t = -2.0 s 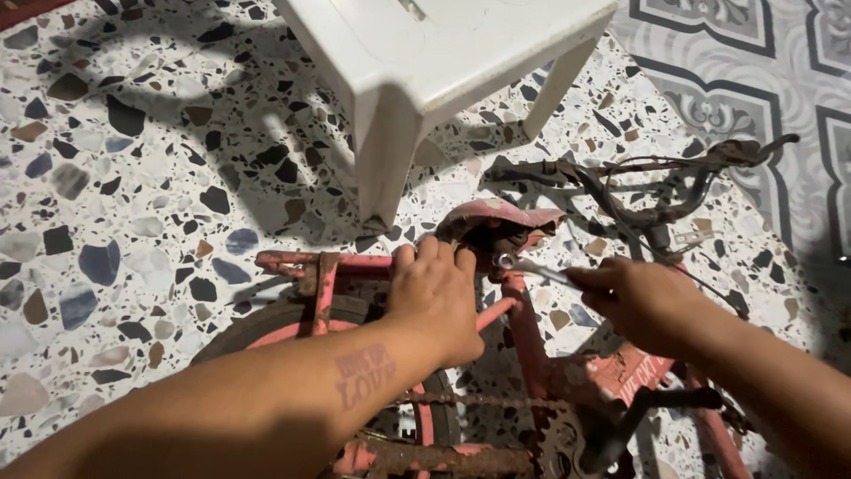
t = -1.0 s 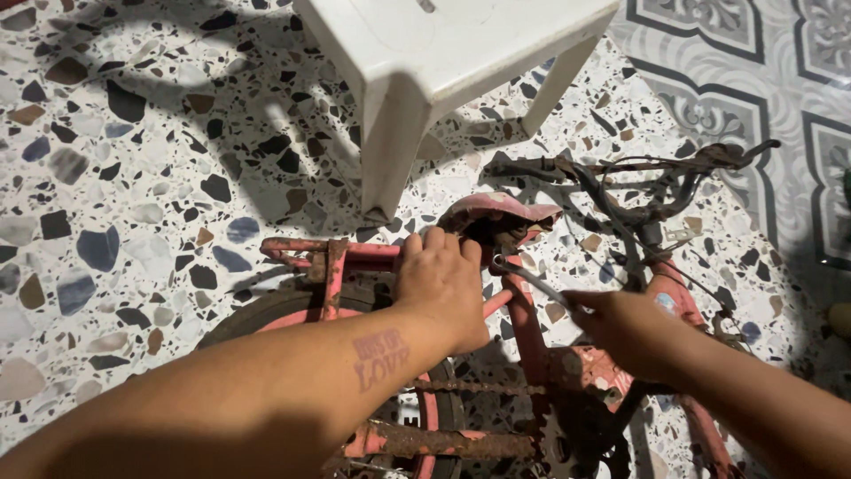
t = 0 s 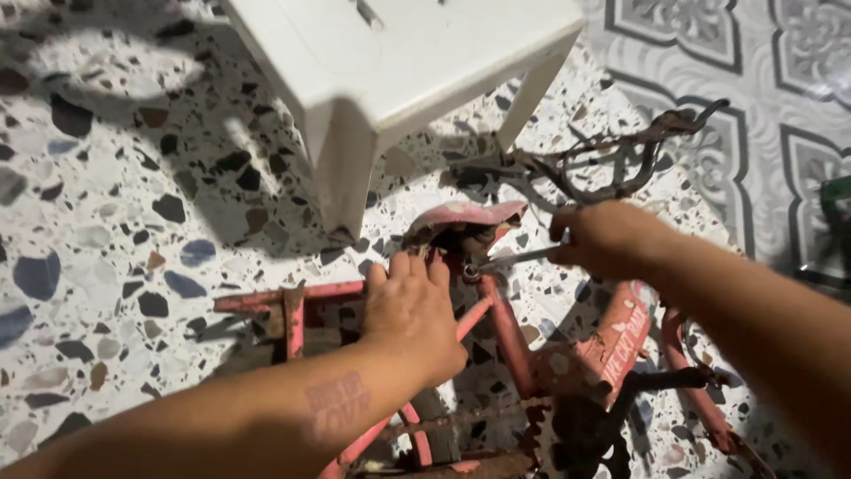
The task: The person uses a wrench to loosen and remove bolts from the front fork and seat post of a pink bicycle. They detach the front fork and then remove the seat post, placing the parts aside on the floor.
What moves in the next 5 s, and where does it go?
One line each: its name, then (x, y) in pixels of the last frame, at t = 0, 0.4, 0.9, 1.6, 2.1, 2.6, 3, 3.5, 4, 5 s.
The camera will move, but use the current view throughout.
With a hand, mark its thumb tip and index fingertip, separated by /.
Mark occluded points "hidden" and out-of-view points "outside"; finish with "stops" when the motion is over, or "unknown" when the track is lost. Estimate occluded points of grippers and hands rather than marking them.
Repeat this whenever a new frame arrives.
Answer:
pink child's bicycle: (525, 359) (532, 356) (522, 343) (594, 329) (625, 242) (591, 285) (596, 280) (580, 310) (583, 329) (558, 327)
small silver ring wrench: (519, 259) (507, 264) hidden hidden hidden hidden hidden hidden hidden outside
left hand: (453, 350)/(426, 274) (463, 315)/(424, 264) (375, 305)/(358, 311) (519, 308)/(478, 251) (549, 285)/(608, 189) (519, 422)/(554, 379) (662, 440)/(662, 434) (616, 424)/(644, 397) (592, 468)/(598, 458) (694, 456)/(692, 438)
right hand: (551, 261)/(560, 245) (494, 229)/(511, 209) (492, 199)/(489, 205) (722, 193)/(717, 198) outside/(800, 266) (761, 384)/(701, 388) (777, 399)/(718, 369) (639, 452)/(607, 445) (698, 475)/(699, 474) outside

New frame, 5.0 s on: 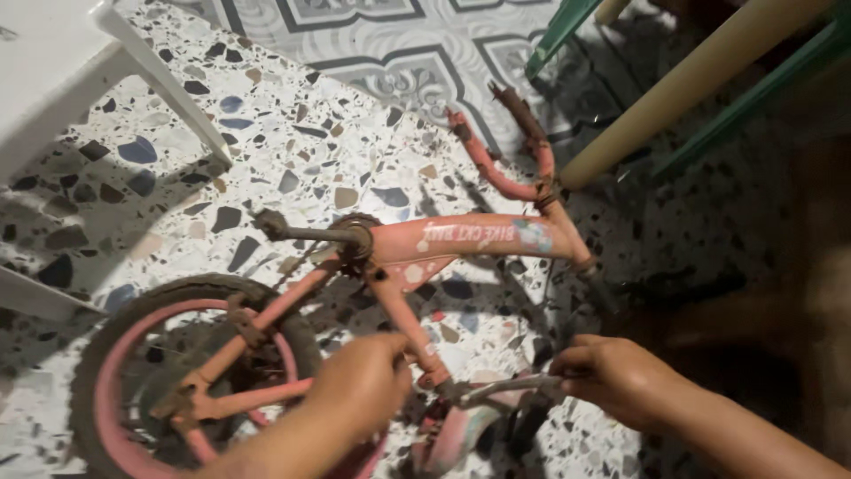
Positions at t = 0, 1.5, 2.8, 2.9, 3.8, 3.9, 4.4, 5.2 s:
pink child's bicycle: (392, 299) (406, 278) stops
small silver ring wrench: (512, 386) outside (628, 250) (576, 259) (334, 305) (319, 291) (346, 300) (374, 306)
long silver ring wrench: hidden outside (840, 266) (718, 263) (440, 325) (452, 342) (488, 333) (471, 360)
left hand: (412, 362)/(417, 345) outside (626, 294)/(621, 309) (561, 305)/(563, 316) (340, 334)/(339, 338) (323, 327)/(323, 329) (335, 349)/(351, 347) (402, 330)/(407, 318)
right hand: (562, 384)/(553, 369) outside outside (811, 182)/(799, 169) (493, 327)/(504, 335) (499, 334)/(510, 342) (544, 333)/(530, 332) (447, 328)/(423, 300)

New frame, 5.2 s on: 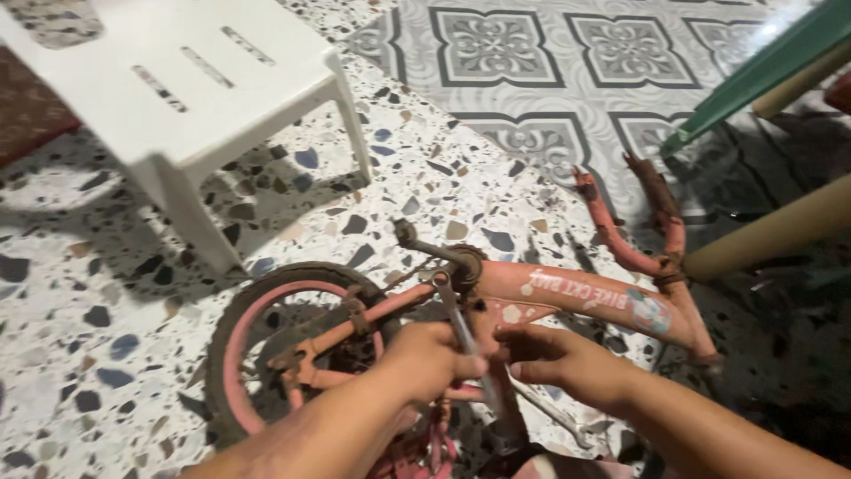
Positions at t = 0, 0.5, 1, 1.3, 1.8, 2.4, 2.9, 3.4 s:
small silver ring wrench: (463, 333) (496, 406) (496, 402) (494, 391) (500, 384) (499, 339) (496, 381) (497, 403)
left hand: (485, 361)/(491, 351) (378, 383)/(381, 371) (387, 386)/(385, 376) (393, 386)/(396, 376) (437, 371)/(445, 354) (464, 381)/(481, 382) (453, 360)/(456, 364) (409, 387)/(412, 370)
right hand: (523, 372)/(501, 340) (529, 395)/(535, 389) (530, 406)/(533, 394) (528, 392)/(543, 387) (544, 402)/(540, 405) (490, 351)/(482, 355) (519, 387)/(514, 375) (517, 407)/(550, 420)

